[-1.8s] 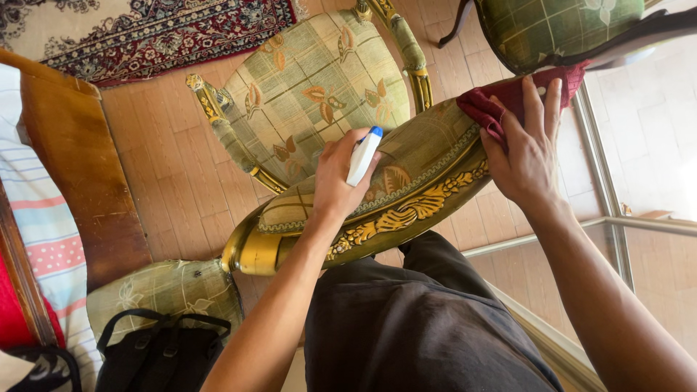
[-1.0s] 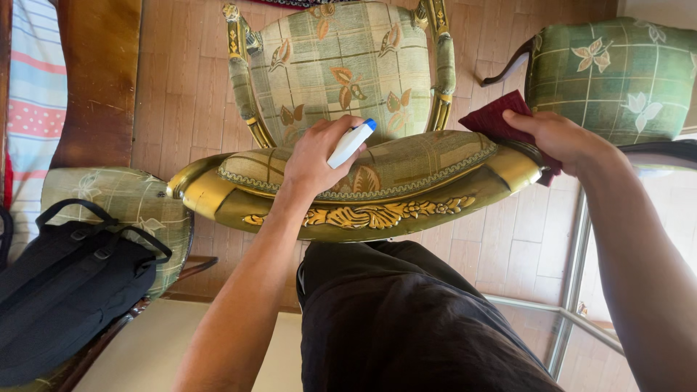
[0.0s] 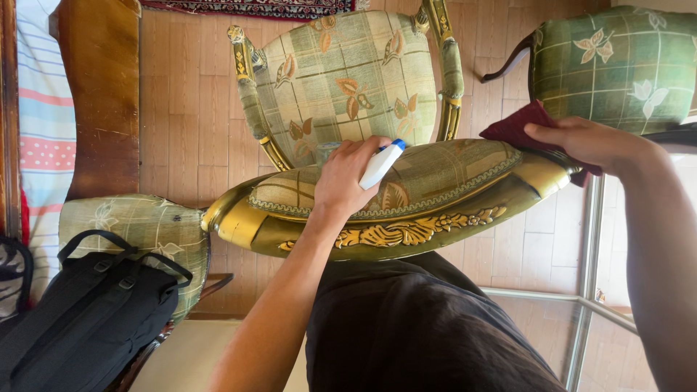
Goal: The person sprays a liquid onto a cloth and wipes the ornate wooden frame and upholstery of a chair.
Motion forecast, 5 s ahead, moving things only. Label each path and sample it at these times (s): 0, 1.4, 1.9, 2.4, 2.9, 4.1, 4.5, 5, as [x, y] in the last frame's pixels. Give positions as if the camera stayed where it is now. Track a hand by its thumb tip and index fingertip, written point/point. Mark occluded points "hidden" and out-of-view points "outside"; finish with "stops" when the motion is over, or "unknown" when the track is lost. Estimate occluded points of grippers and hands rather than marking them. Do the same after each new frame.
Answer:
dark red cloth: [534, 133] [524, 190] [548, 168] [532, 185] [543, 217] [482, 199] [521, 171] [451, 215]
right hand: [529, 132]/[539, 149] [496, 209]/[498, 182] [525, 188]/[533, 168] [507, 201]/[509, 184] [554, 206]/[527, 184] [465, 225]/[464, 214] [486, 218]/[503, 190] [412, 258]/[438, 238]

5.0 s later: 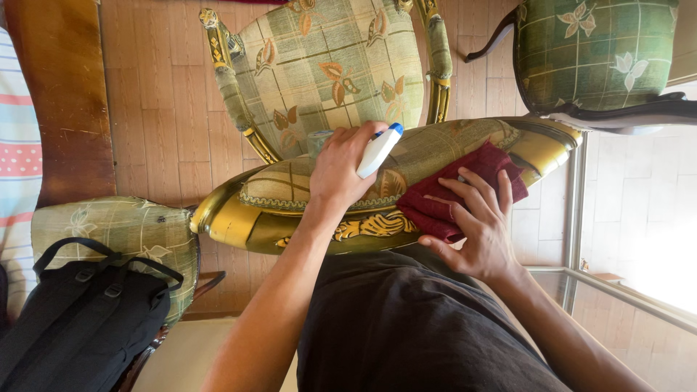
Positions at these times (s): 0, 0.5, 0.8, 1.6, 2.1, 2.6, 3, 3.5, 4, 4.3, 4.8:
dark red cloth: [460, 192] [517, 145] [465, 183] [493, 166] [521, 153] [451, 202] [516, 151] [444, 204] [544, 117] [546, 107] [555, 109]
left hand: [375, 159]/[385, 128] [376, 157]/[383, 126] [378, 156]/[384, 126] [387, 148]/[388, 128] [394, 156]/[388, 134] [386, 154]/[383, 131] [386, 157]/[387, 135] [382, 161]/[388, 137] [380, 160]/[385, 132] [375, 164]/[382, 135] [370, 163]/[378, 130]
right hand: [423, 238]/[446, 217] [480, 170]/[497, 173] [428, 221]/[446, 209] [462, 193]/[477, 196] [489, 180]/[502, 180] [427, 242]/[440, 228] [486, 180]/[497, 181] [422, 239]/[422, 218] [532, 133]/[529, 134] [560, 106]/[555, 123] [567, 110]/[565, 118]

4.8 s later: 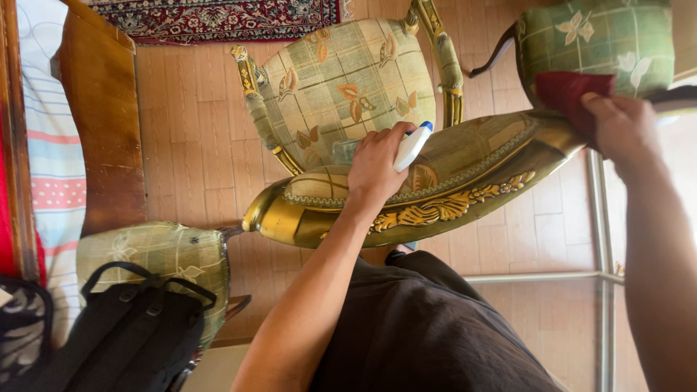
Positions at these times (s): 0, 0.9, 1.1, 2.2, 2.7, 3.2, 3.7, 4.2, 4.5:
dark red cloth: [575, 100] [562, 111] [534, 101] [495, 101] [565, 110] [538, 138] [485, 192] [470, 200] [517, 182]
left hand: [404, 160]/[412, 128] [409, 152]/[414, 125] [413, 148]/[415, 124] [417, 138]/[419, 117] [406, 152]/[410, 121] [404, 158]/[410, 127] [404, 158]/[411, 131] [403, 158]/[410, 130] [410, 158]/[414, 132]
right hand: [587, 100]/[585, 108] [566, 99]/[553, 112] [546, 98]/[539, 113] [502, 105]/[495, 117] [564, 104]/[555, 113] [521, 162]/[521, 159] [459, 210]/[466, 193] [451, 224]/[455, 214] [536, 175]/[518, 160]

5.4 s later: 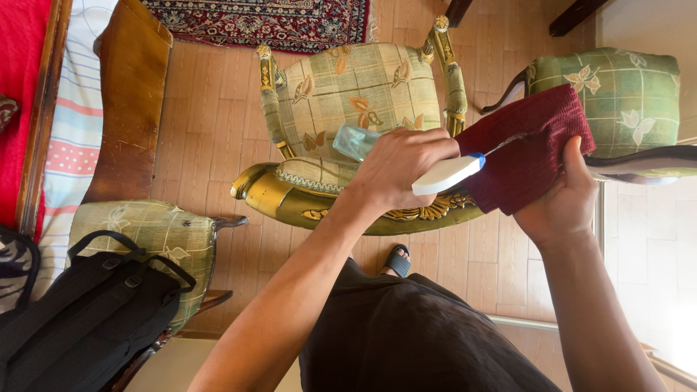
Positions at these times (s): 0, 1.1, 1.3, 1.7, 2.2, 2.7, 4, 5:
spray bottle with white head and blue nozzle: [419, 163] [385, 153] [370, 148] [379, 151] [380, 144] [370, 148] stops
dark red cloth: [523, 150] [571, 156] [564, 154] [473, 201] [494, 181] [514, 168] [492, 177] [501, 172]
left hand: [432, 182]/[449, 162] [404, 153]/[416, 145] [398, 156]/[391, 123] [392, 167]/[389, 130] [401, 155]/[399, 124] [399, 152]/[395, 131] stops
right hand: [579, 134]/[535, 113] [631, 148]/[593, 121] [561, 180]/[557, 167] [457, 232]/[464, 225] [463, 200]/[475, 199] [486, 188]/[487, 179] [468, 200]/[478, 198] [464, 189]/[486, 181]

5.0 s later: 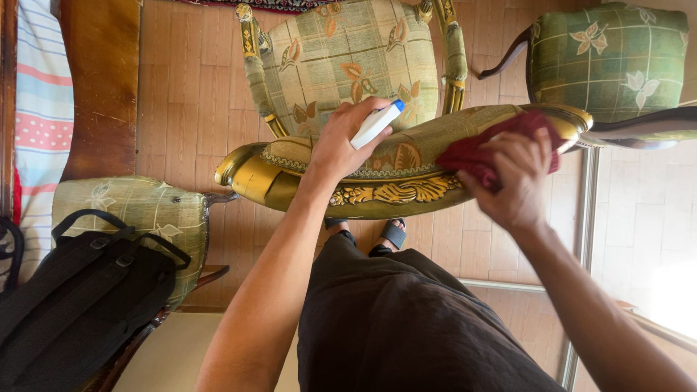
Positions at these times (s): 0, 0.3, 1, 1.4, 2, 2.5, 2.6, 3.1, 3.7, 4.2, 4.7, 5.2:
dark red cloth: [501, 150] [473, 167] [492, 162] [537, 109] [573, 103] [575, 154] [575, 157] [599, 172] [622, 167] [552, 171] [555, 174] [584, 126]
right hand: [463, 169]/[485, 161] [443, 196]/[460, 181] [463, 188]/[474, 175] [524, 114]/[541, 108] [586, 90]/[572, 92] [585, 143]/[561, 118] [584, 153]/[560, 128] [624, 177]/[632, 143] [645, 166]/[647, 136] [569, 162]/[568, 135] [587, 161]/[581, 134] [568, 144]/[572, 129]

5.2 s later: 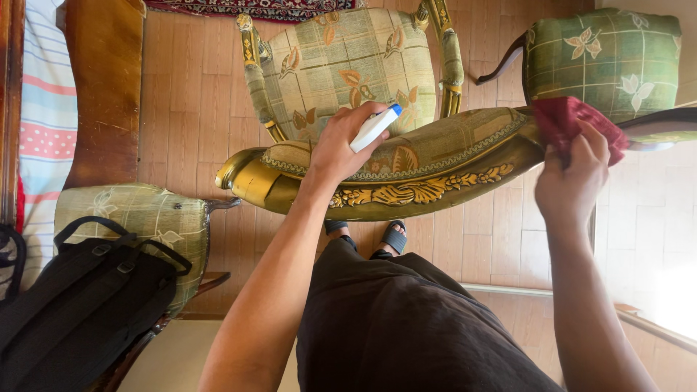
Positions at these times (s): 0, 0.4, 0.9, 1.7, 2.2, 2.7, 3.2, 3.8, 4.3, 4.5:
dark red cloth: [577, 128] [562, 111] [570, 119] [560, 111] [565, 116] [558, 113] [560, 117] [553, 118] [513, 139] [558, 120]
right hand: [562, 146]/[566, 132] [522, 132]/[520, 116] [530, 129]/[535, 119] [524, 114]/[540, 125] [531, 131]/[541, 131] [520, 122]/[533, 127] [523, 138]/[540, 126] [520, 136]/[527, 134] [492, 160]/[491, 156] [528, 143]/[532, 136]

